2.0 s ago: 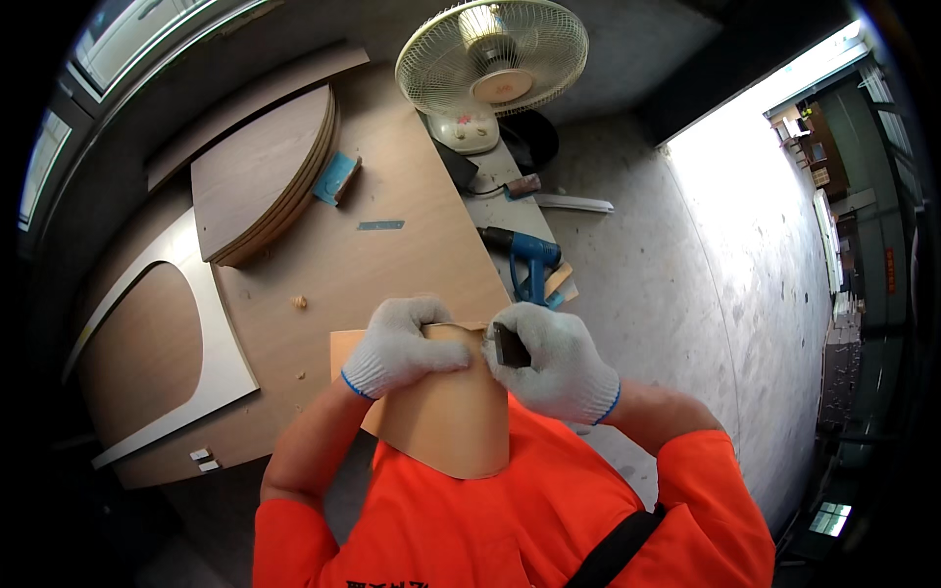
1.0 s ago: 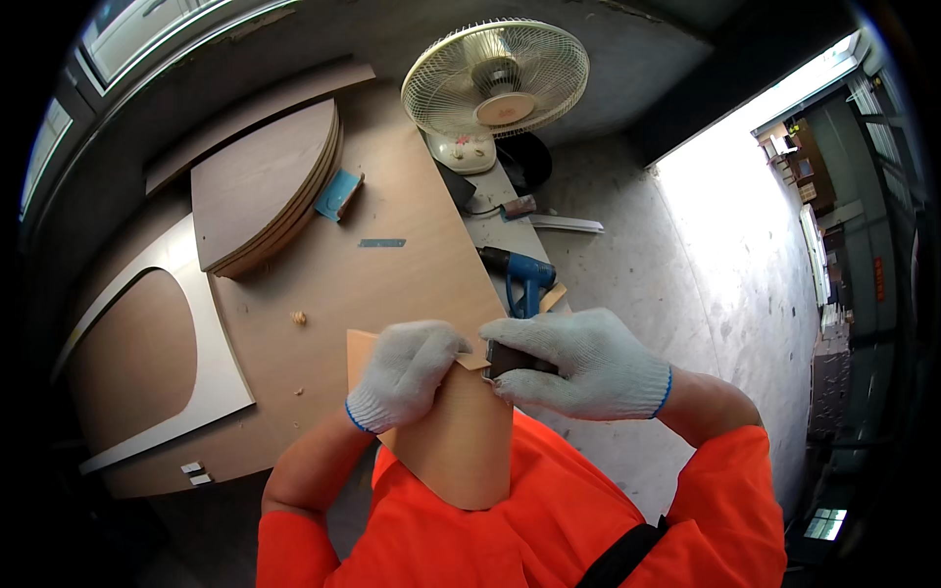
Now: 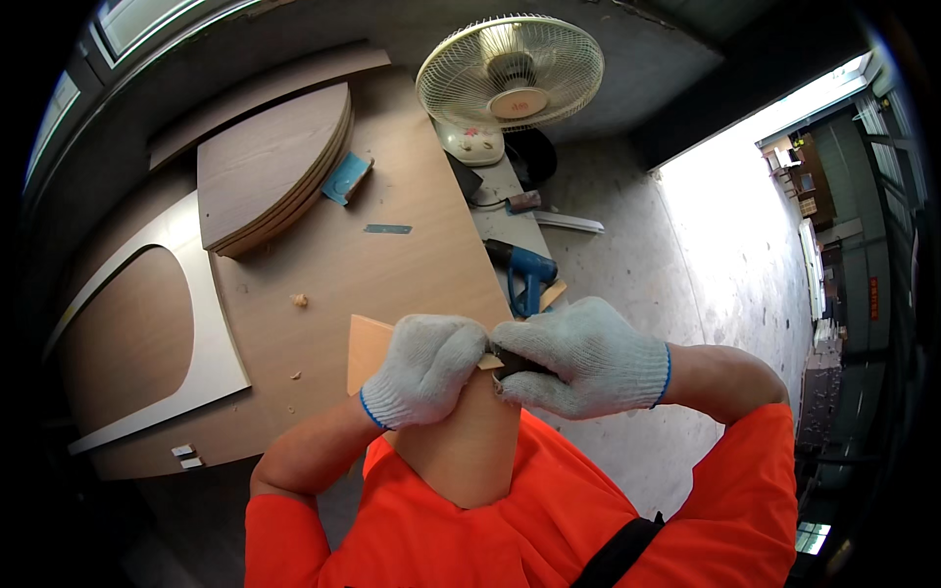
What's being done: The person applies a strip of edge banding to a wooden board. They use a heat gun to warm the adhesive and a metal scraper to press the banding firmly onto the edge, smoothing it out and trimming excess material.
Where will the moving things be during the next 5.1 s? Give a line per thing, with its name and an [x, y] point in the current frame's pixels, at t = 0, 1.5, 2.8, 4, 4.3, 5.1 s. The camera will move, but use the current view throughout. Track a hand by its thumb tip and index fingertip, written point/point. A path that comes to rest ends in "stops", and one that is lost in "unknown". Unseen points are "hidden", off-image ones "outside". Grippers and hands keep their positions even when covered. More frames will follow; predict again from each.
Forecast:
curved wooden board with edge banding: [457, 434] [448, 349] [417, 317] [460, 368] stops
flat metal scraper blade: [515, 362] [546, 288] [452, 279] [456, 302] [460, 295] [470, 313]
left hand: [480, 369]/[480, 348] [429, 315]/[418, 288] [441, 221]/[402, 200] [429, 316]/[427, 299] [432, 325]/[421, 301] [441, 317]/[410, 298]
right hand: [508, 393]/[522, 364] [515, 312]/[520, 271] [426, 297]/[435, 283] [447, 317]/[448, 322] [453, 319]/[464, 295] [527, 300]/[539, 297]

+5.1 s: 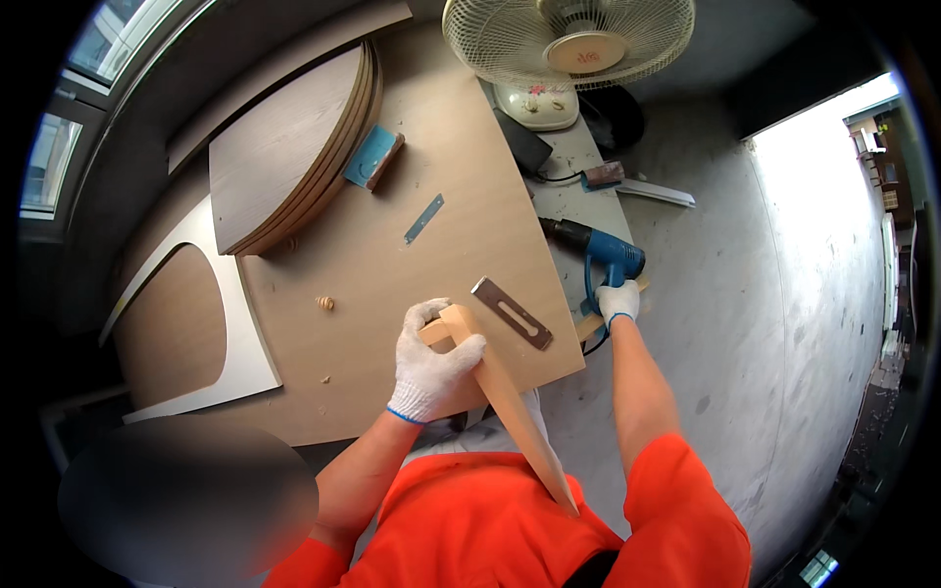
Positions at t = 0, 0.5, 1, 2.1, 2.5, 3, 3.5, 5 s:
curved wooden board with edge banding: [503, 394] [514, 392] [516, 397] stops
blue heat gun: [604, 248] [712, 302] [678, 354] [567, 339] [564, 333] [541, 335] [548, 336] [536, 335]
left hand: [479, 339]/[447, 307] [490, 328]/[459, 296] [495, 337]/[463, 298] [497, 334]/[463, 298] [498, 329]/[461, 294] [497, 331]/[461, 296] [515, 343]/[441, 297] [514, 339]/[438, 294]
right hand: [601, 291]/[616, 287] [698, 364]/[724, 344] [701, 394]/[729, 376] [630, 371]/[637, 367] [636, 374]/[638, 367] [627, 380]/[625, 374] [633, 381]/[630, 377] [622, 374]/[613, 353]

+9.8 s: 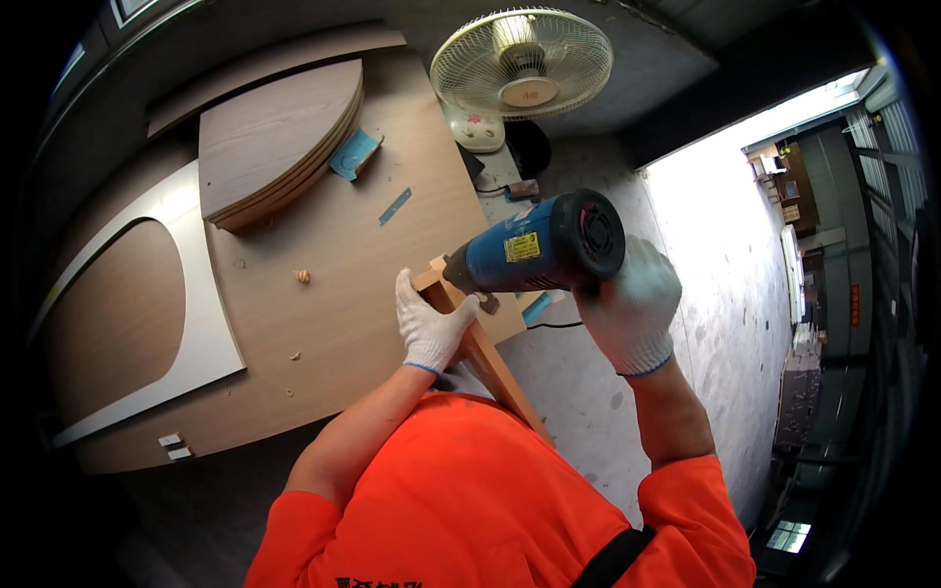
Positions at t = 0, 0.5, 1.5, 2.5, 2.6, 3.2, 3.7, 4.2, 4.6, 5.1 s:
flat metal scraper blade: [488, 301] [488, 301] [488, 301] [488, 301] [488, 301] [479, 245] [449, 259] [521, 244] [455, 238] [440, 244]
blue heat gun: [538, 245] [535, 247] [544, 250] [592, 237] [586, 247] [533, 252] stops
left hand: [471, 300]/[403, 272] [472, 300]/[405, 273] [471, 301]/[404, 270] [467, 303]/[401, 277] [466, 304]/[400, 277] [460, 307]/[393, 279] [462, 308]/[401, 276] [461, 308]/[401, 274] [470, 318]/[408, 279] [474, 323]/[417, 280]
right hand: [589, 266]/[592, 251] [587, 263]/[589, 249] [595, 266]/[597, 250] [592, 269]/[601, 275] [583, 275]/[589, 282] [477, 277]/[493, 263] [452, 302]/[468, 281] [521, 269]/[514, 269] [470, 292]/[476, 287] [463, 293]/[476, 292]

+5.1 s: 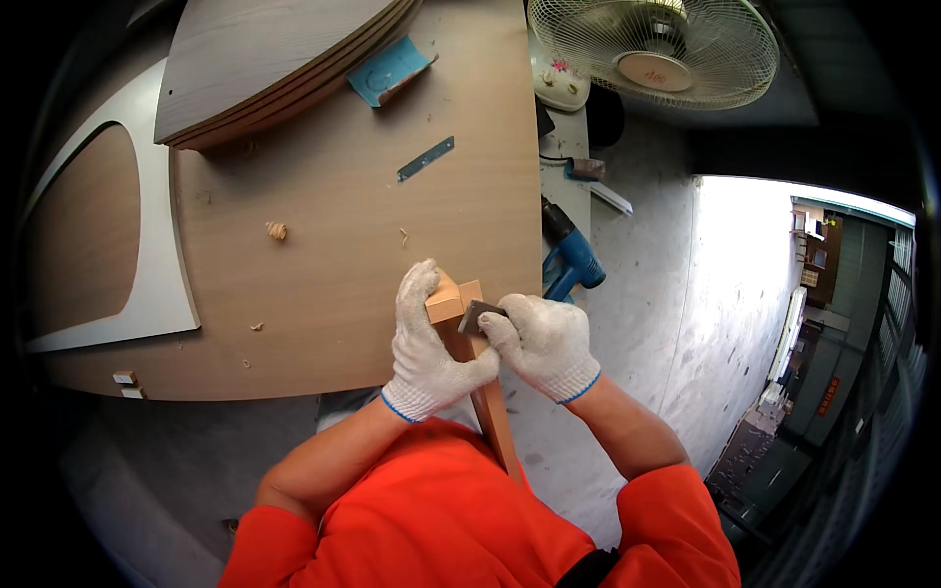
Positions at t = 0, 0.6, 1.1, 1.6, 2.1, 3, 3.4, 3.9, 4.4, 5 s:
flat metal scraper blade: [484, 318] [461, 317] [446, 318] [422, 320] [494, 311] [513, 299] [521, 306] [537, 318] [546, 347] [569, 364]
left hand: [485, 350]/[429, 274] [483, 342]/[435, 275] [478, 345]/[439, 281] [465, 325]/[448, 285] [458, 315]/[446, 289] [439, 307]/[441, 287] [434, 303]/[438, 285] stops
right hand: [485, 319]/[500, 319] [474, 321]/[506, 326] [473, 320]/[494, 319] [476, 314]/[491, 312] [478, 312]/[482, 317] [460, 308]/[479, 314] [453, 301]/[472, 309] [448, 301]/[468, 307] [453, 310]/[466, 310] [464, 303]/[467, 310]

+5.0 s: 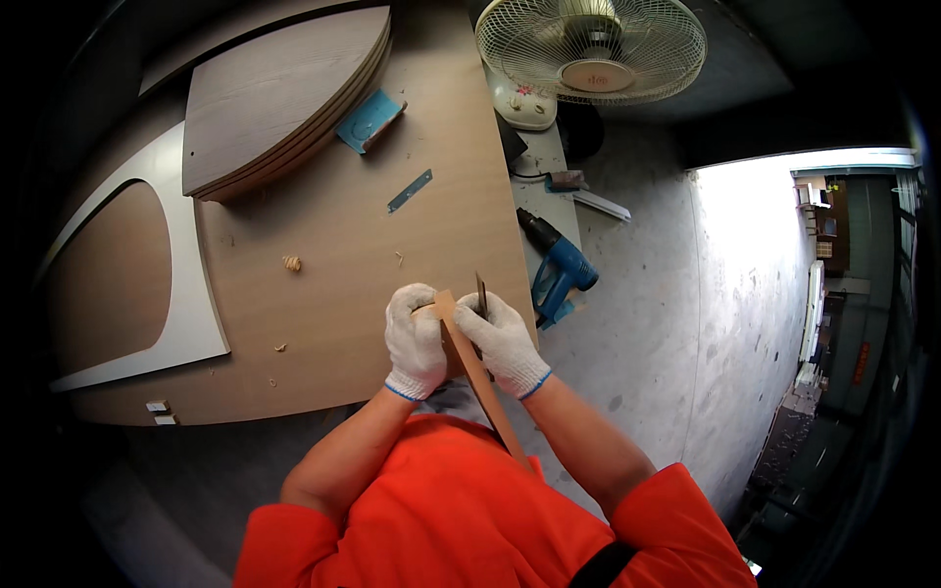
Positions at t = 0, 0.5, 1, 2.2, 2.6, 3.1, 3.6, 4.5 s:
curved wooden board with edge banding: [473, 370] [473, 369] [472, 366] [449, 343] [442, 339] [444, 334] [446, 338] [441, 331]
flat metal scraper blade: [482, 301] [483, 315] [478, 300] [468, 362] [459, 365] [449, 354] [465, 363] [448, 340]
left hand: [431, 314]/[429, 300] [444, 322]/[430, 303] [442, 322]/[428, 304] [416, 329]/[429, 305] [409, 330]/[423, 309] [413, 330]/[423, 316] [418, 328]/[429, 312] [424, 330]/[432, 313]
right hand: [453, 306]/[459, 314] [453, 309]/[463, 320] [446, 287]/[448, 302] [461, 378]/[468, 357] [458, 379]/[464, 371] [450, 374]/[459, 363] [468, 375]/[477, 378] [454, 359]/[457, 360]

